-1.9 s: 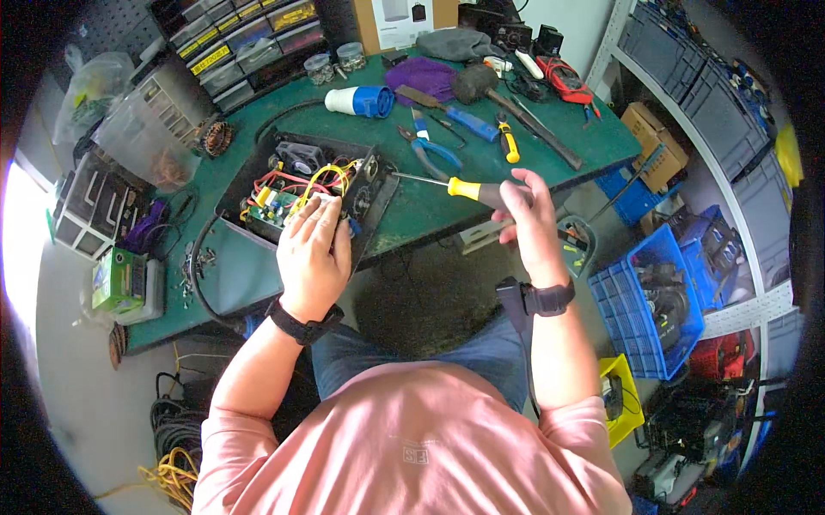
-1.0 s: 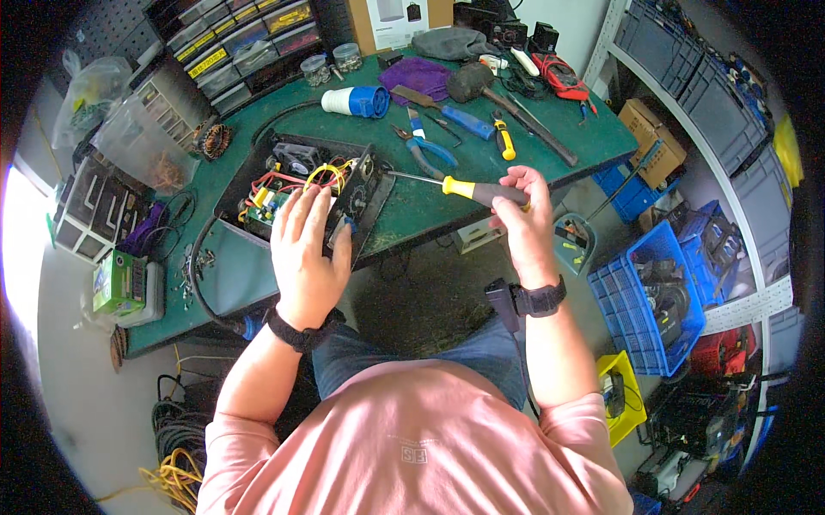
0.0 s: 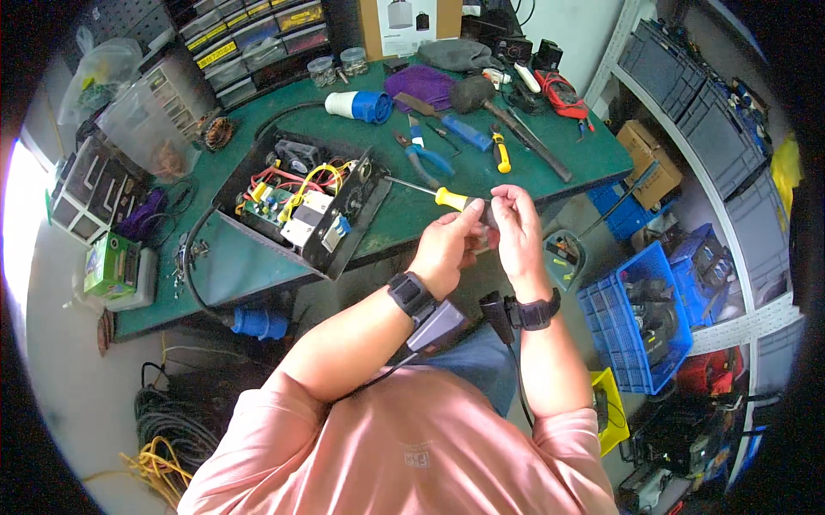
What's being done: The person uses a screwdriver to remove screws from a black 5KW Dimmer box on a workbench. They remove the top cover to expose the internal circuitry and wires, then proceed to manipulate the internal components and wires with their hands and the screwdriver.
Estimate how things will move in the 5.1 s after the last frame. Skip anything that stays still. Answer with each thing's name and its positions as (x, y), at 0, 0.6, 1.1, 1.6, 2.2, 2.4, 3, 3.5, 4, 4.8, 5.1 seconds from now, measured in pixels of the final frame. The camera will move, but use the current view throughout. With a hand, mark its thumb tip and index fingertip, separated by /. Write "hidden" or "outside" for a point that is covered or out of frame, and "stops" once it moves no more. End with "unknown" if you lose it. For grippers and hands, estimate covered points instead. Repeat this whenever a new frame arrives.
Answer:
yellow and black screwdriver: (451, 200) (453, 200) (453, 199) (455, 198) (453, 198) (454, 200) (453, 199) (453, 204) (457, 198) (308, 272) (253, 280)
left hand: (474, 204)/(478, 222) (475, 201)/(487, 211) (475, 198)/(490, 208) (474, 201)/(487, 209) (477, 201)/(485, 207) (474, 202)/(483, 207) (471, 195)/(491, 203) (471, 205)/(486, 208) (440, 218)/(457, 222) (350, 252)/(376, 230) (281, 271)/(297, 248)
right hand: (502, 195)/(495, 194) (489, 225)/(494, 198) (492, 222)/(502, 199) (494, 220)/(498, 207) (493, 220)/(502, 198) (495, 214)/(499, 208) (503, 203)/(502, 200) (494, 210)/(500, 199) (489, 221)/(497, 199) (433, 243)/(427, 231) (397, 186)/(397, 193)

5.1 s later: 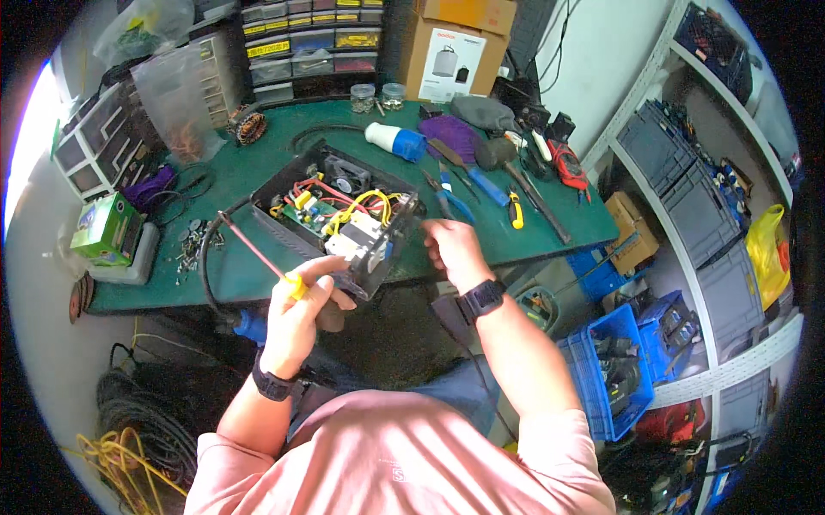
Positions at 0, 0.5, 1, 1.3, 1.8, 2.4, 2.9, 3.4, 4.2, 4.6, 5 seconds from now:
yellow and black screwdriver: (294, 285) (338, 278) (348, 274) (355, 272) (355, 270) (359, 268) (367, 260) (364, 262) (362, 263) (356, 265) (328, 263)
left hand: (329, 281)/(343, 263) (358, 278)/(357, 259) (360, 275)/(357, 271) (363, 273)/(360, 272) (364, 271)/(359, 270) (366, 268)/(364, 264) (371, 266)/(371, 254) (372, 266)/(372, 252) (370, 269)/(368, 253) (366, 270)/(363, 262) (344, 260)/(340, 259)
right hand: (429, 224)/(425, 230) (433, 208)/(435, 223) (439, 205)/(440, 216) (445, 207)/(446, 219) (442, 203)/(442, 216) (447, 204)/(445, 217) (445, 202)/(443, 213) (446, 201)/(443, 211) (443, 202)/(439, 209) (438, 209)/(439, 219) (432, 215)/(431, 217)

